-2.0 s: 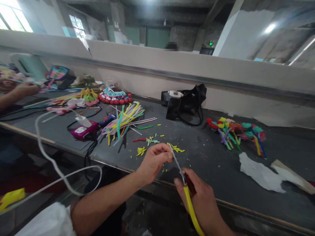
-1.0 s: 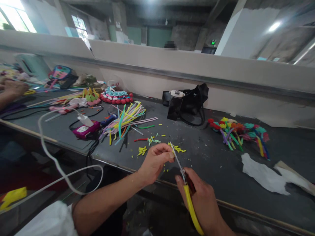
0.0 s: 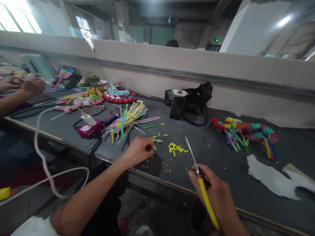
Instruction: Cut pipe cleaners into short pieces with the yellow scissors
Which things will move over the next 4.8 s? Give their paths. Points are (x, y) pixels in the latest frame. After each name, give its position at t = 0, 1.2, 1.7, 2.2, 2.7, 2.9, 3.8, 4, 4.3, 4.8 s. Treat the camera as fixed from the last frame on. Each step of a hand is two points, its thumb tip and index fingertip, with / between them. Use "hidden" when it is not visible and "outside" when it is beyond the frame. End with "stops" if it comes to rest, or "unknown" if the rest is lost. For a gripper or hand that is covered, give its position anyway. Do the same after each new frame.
yellow-handled scissors: (200, 178) (195, 170) (188, 178) (187, 179) (193, 176) (196, 172) (192, 175) (188, 177) stops
short yellow pipe cleaner piece: hidden (174, 134) (173, 143) (173, 145) (174, 148) (180, 157) (173, 150) (172, 147) stops
left hand: (151, 150)/(153, 152) (172, 137)/(172, 139) (174, 145)/(173, 147) (175, 147)/(173, 149) (174, 149)/(173, 150) (177, 159)/(177, 161) (175, 154)/(173, 154) (172, 149)/(170, 150) stops
right hand: (190, 174)/(192, 172) (188, 166)/(189, 163) (184, 171)/(184, 166) (185, 173)/(184, 168) (185, 169)/(186, 168) (184, 167)/(187, 161) (186, 168)/(187, 161) (186, 172)/(187, 165) (186, 175)/(186, 168) (188, 177)/(186, 167)

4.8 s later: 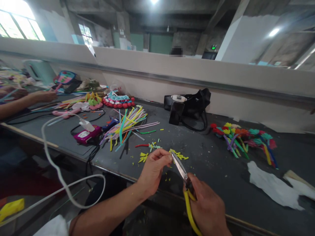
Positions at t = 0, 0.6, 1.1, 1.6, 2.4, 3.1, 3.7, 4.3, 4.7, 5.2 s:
yellow-handled scissors: (188, 187) (196, 180) (201, 178) (190, 187) (188, 188) (199, 180) (202, 178) (186, 189) stops
short yellow pipe cleaner piece: (171, 155) (180, 168) (183, 179) (172, 158) (170, 156) (181, 178) (183, 176) (170, 153) stops
left hand: (173, 157)/(170, 159) (177, 171)/(177, 176) (179, 182)/(181, 184) (172, 163)/(170, 164) (173, 160)/(169, 162) (180, 180)/(182, 184) (181, 180)/(182, 181) (171, 156)/(169, 158) stops
right hand: (190, 186)/(187, 176) (185, 175)/(188, 166) (189, 175)/(190, 166) (183, 181)/(186, 173) (188, 187)/(188, 177) (186, 176)/(188, 167) (188, 174)/(189, 165) (182, 185)/(183, 176) stops

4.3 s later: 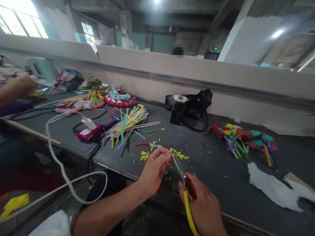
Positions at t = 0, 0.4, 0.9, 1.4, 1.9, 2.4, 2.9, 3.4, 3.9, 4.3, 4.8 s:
yellow-handled scissors: (186, 188) (186, 188) (185, 188) (195, 193) (190, 190) (190, 187) (191, 182) (201, 177) (207, 175) (211, 173) (206, 175)
short yellow pipe cleaner piece: (171, 151) (171, 152) (171, 153) (148, 155) hidden hidden hidden hidden hidden hidden hidden
short yellow pipe cleaner piece: (163, 129) (163, 129) (163, 129) (163, 129) (163, 129) (167, 135) (173, 143) (190, 169) (191, 167) (189, 170) (190, 173)
left hand: (172, 155)/(170, 156) (172, 155)/(171, 156) (172, 156)/(171, 157) (147, 155)/(147, 156) (152, 139)/(154, 139) unknown
right hand: (183, 183)/(183, 175) (183, 184)/(182, 177) (183, 183)/(182, 177) (184, 189)/(185, 194) (177, 186)/(176, 191) (178, 180)/(178, 189) (182, 176)/(182, 171) (187, 175)/(190, 165) (191, 171)/(194, 161) (194, 168)/(200, 158) (194, 171)/(197, 161)

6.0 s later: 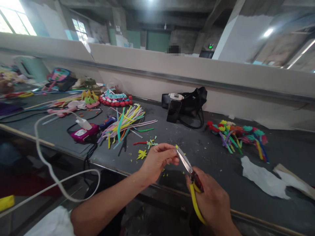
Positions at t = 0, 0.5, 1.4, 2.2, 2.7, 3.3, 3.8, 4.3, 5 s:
yellow-handled scissors: (192, 181) (191, 181) (197, 176) (203, 173) (189, 181) (189, 179) (189, 180) (188, 181) (192, 181)
short yellow pipe cleaner piece: (177, 147) (176, 148) (181, 162) (184, 174) (174, 147) (174, 146) (173, 147) stops
left hand: (178, 151)/(176, 151) (177, 151)/(176, 152) (180, 166)/(180, 167) (184, 175)/(184, 176) (174, 150)/(173, 151) (175, 150)/(174, 152) (175, 151)/(173, 154) (174, 152)/(173, 155) (174, 152)/(171, 156)
right hand: (190, 178)/(191, 170) (187, 178)/(188, 171) (185, 173)/(188, 163) (188, 170)/(190, 160) (186, 176)/(187, 169) (187, 177)/(187, 168) (188, 178)/(188, 169) (186, 179)/(187, 168) (188, 176)/(188, 170)

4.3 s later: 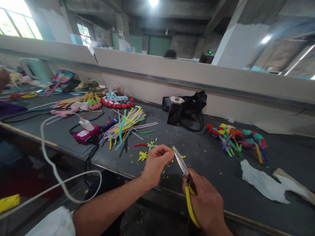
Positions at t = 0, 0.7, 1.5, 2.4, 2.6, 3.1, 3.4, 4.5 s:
yellow-handled scissors: (188, 183) (192, 183) (207, 174) (188, 183) (189, 183) (188, 184) (194, 185) (193, 177)
short yellow pipe cleaner piece: (174, 149) (174, 151) (187, 176) (173, 150) (174, 150) (173, 149) (162, 146) hidden
left hand: (175, 153)/(173, 157) (175, 154)/(172, 158) (187, 177)/(186, 179) (175, 154)/(172, 158) (175, 154)/(172, 158) (175, 154)/(172, 158) (161, 150)/(160, 151) (166, 149)/(168, 151)
right hand: (186, 181)/(187, 171) (188, 178)/(188, 173) (190, 170)/(193, 160) (187, 180)/(187, 172) (187, 181)/(187, 172) (187, 181)/(186, 173) (186, 180)/(186, 179) (185, 173)/(184, 169)

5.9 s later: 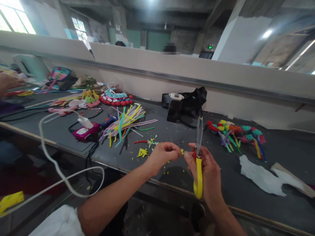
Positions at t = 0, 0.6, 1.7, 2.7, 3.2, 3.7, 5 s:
yellow-handled scissors: (198, 158) (184, 171) (185, 174) (185, 174) (196, 169) (196, 168) (184, 179)
short yellow pipe cleaner piece: (182, 151) (170, 137) (170, 139) (171, 140) (178, 167) (181, 168) (170, 144)
left hand: (182, 154)/(181, 154) (172, 140)/(171, 141) (172, 142)/(171, 143) (172, 145)/(171, 145) (174, 171)/(177, 171) (178, 168)/(179, 169) (173, 147)/(170, 150)
right hand: (187, 154)/(190, 147) (180, 167)/(181, 161) (182, 169)/(181, 164) (182, 170)/(181, 166) (184, 167)/(186, 156) (187, 165)/(187, 156) (182, 175)/(180, 167)

